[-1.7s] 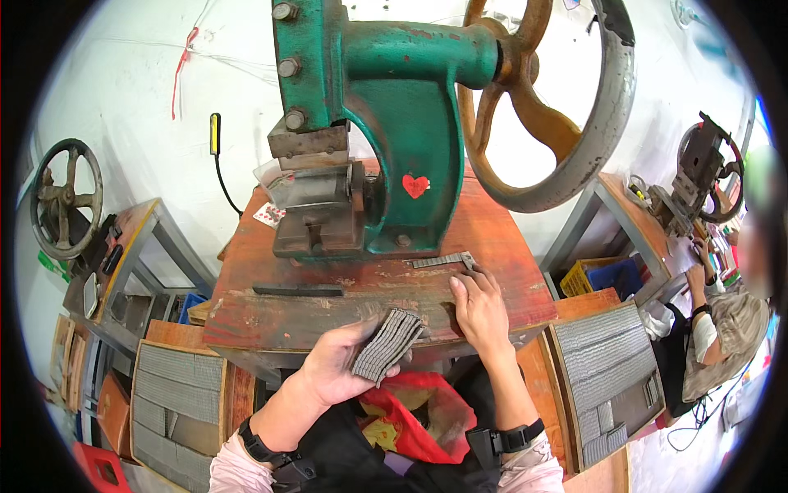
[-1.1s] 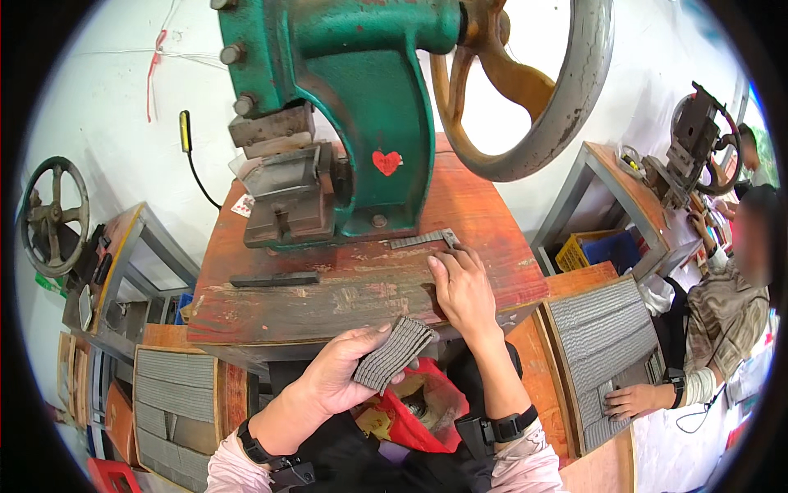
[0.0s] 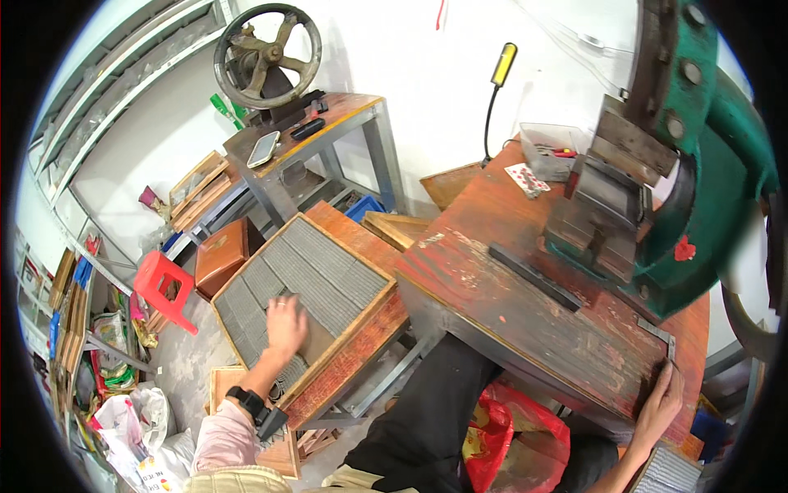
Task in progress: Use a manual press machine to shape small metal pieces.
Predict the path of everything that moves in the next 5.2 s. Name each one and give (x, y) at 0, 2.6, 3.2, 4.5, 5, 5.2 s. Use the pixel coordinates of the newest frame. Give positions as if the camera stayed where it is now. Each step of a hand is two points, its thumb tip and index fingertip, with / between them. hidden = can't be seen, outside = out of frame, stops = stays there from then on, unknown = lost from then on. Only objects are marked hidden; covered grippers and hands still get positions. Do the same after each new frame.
stack of grey metal strips: hidden hidden (563, 342) (584, 348) (612, 189) (608, 190)
right hand: (670, 369)/(669, 364) (640, 413)/(661, 394) (566, 363)/(595, 320) (577, 371)/(607, 332) (621, 203)/(658, 182) (624, 207)/(655, 186)

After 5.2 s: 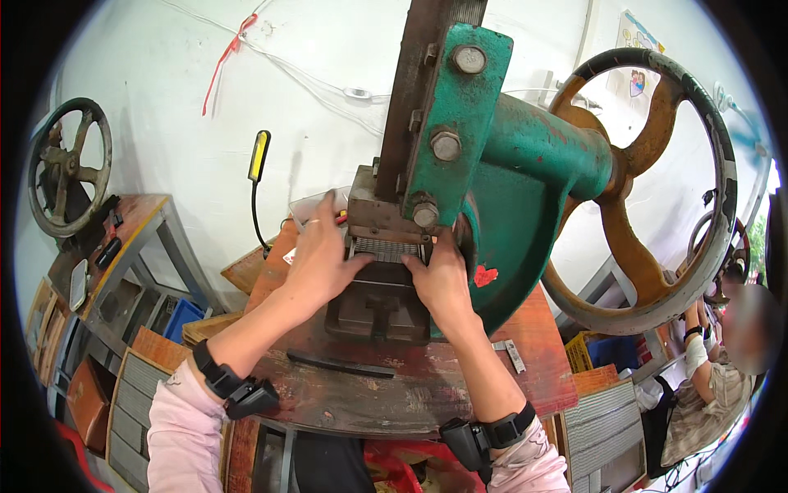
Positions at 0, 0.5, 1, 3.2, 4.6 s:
flat black metal bar: (341, 364) (350, 380) (371, 262) (363, 260) (353, 338)
left hand: (354, 258)/(331, 201) (326, 380)/(329, 359) (358, 263)/(340, 240) (373, 267)/(350, 250) (350, 340)/(344, 304)
right hand: (409, 259)/(439, 225) (412, 260)/(444, 220) (433, 301)/(459, 250) (713, 162)/(715, 188) (694, 114)/(698, 128)

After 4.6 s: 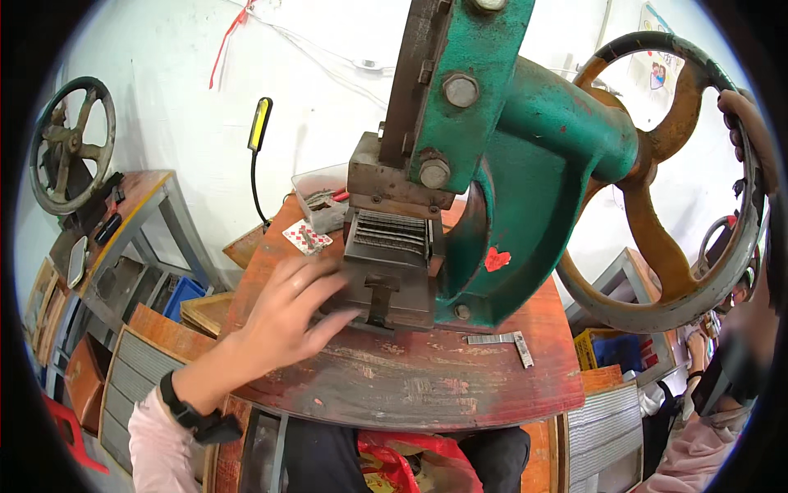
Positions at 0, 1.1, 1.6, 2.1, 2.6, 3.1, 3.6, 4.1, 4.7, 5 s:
stack of grey metal strips: (392, 233) (423, 374) (407, 395) (403, 397) (419, 395) (412, 423) (434, 434) (447, 447) (414, 471) hidden
left hand: (347, 323)/(342, 282) (403, 396)/(409, 355) (391, 407)/(392, 352) (399, 412)/(391, 358) (411, 410)/(414, 377) (384, 393)/(425, 383) (415, 405)/(446, 402) (429, 421)/(457, 420) (394, 489)/(397, 481) (385, 480)/(386, 466)
right hand: (720, 103)/(724, 119) (710, 93)/(717, 106) (379, 451)/(386, 409) (415, 418)/(427, 379) (502, 375)/(500, 363) (496, 371)/(499, 363) (501, 370)/(499, 362) (497, 370)/(499, 365) (500, 368)/(500, 366) (520, 363)/(514, 357)

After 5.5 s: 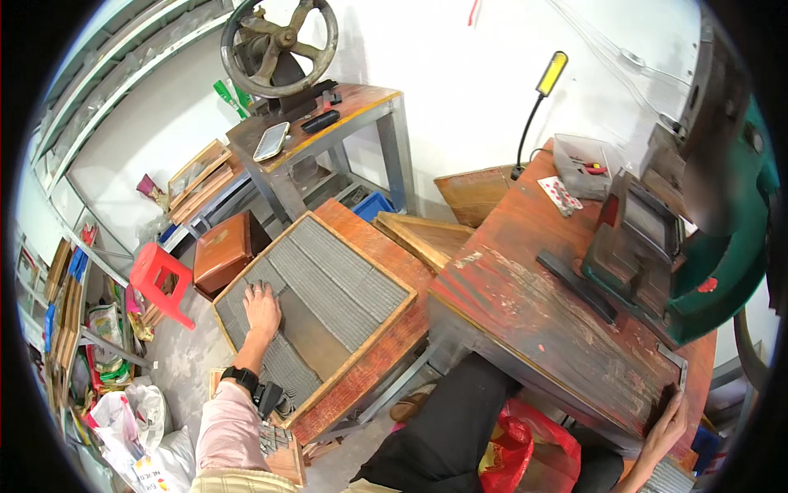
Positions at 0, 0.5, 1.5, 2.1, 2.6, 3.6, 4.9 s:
stack of grey metal strips: hidden hidden (392, 292) (594, 366) (646, 253) (649, 215) (653, 214)
flat black metal bar: (576, 286) (576, 286) (576, 286) (576, 286) (576, 286) (618, 252) (617, 218)
left hand: (276, 300)/(268, 284) (280, 304)/(266, 284) (384, 316)/(389, 273) (567, 372)/(605, 325) (615, 268)/(620, 179) (587, 257)/(595, 233) (627, 215)/(586, 191)
right hand: (680, 394)/(675, 388) (684, 395)/(681, 390) (666, 393)/(668, 389) (588, 388)/(618, 344) (643, 291)/(702, 241) (663, 235)/(688, 210) unknown

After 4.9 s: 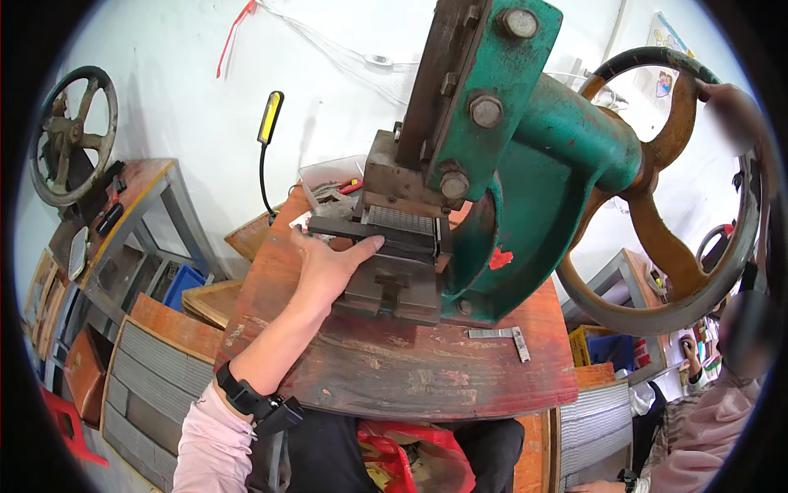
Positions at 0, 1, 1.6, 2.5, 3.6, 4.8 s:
stack of grey metal strips: (401, 222) (401, 222) (401, 222) (399, 235) (381, 294) (418, 384)
flat black metal bar: (372, 235) (371, 236) (382, 236) (331, 349) stops
left hand: (375, 233)/(333, 220) (377, 236)/(371, 233) (365, 234)/(324, 185) (381, 262)/(370, 211) (351, 309)/(355, 269) (409, 404)/(403, 347)
right hand: (714, 127)/(725, 134) (721, 246)/(708, 253) (730, 145)/(735, 163) (725, 127)/(733, 148) (714, 107)/(719, 126) (424, 414)/(441, 375)

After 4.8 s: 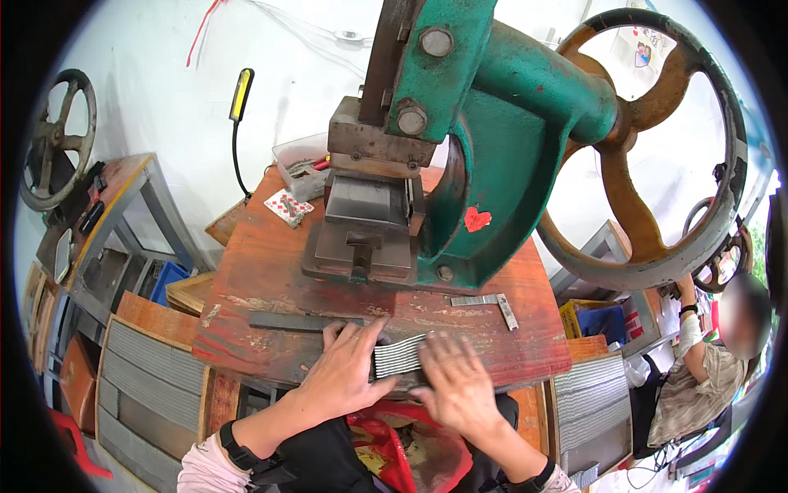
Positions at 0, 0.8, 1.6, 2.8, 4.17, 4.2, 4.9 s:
stack of grey metal strips: (400, 356) (405, 353) (407, 355) (426, 401) (407, 445) (402, 446) hidden
left hand: (394, 379)/(383, 318) (389, 380)/(384, 318) (393, 379)/(387, 325) (402, 348)/(441, 372) (400, 435)/(409, 438) (393, 441)/(400, 443) (132, 411)/(122, 403)
right hand: (410, 389)/(425, 347) (383, 403)/(390, 356) (466, 341)/(472, 318) (467, 331)/(470, 320) (471, 330)/(471, 324) (471, 330)/(471, 324) (512, 322)/(501, 317)

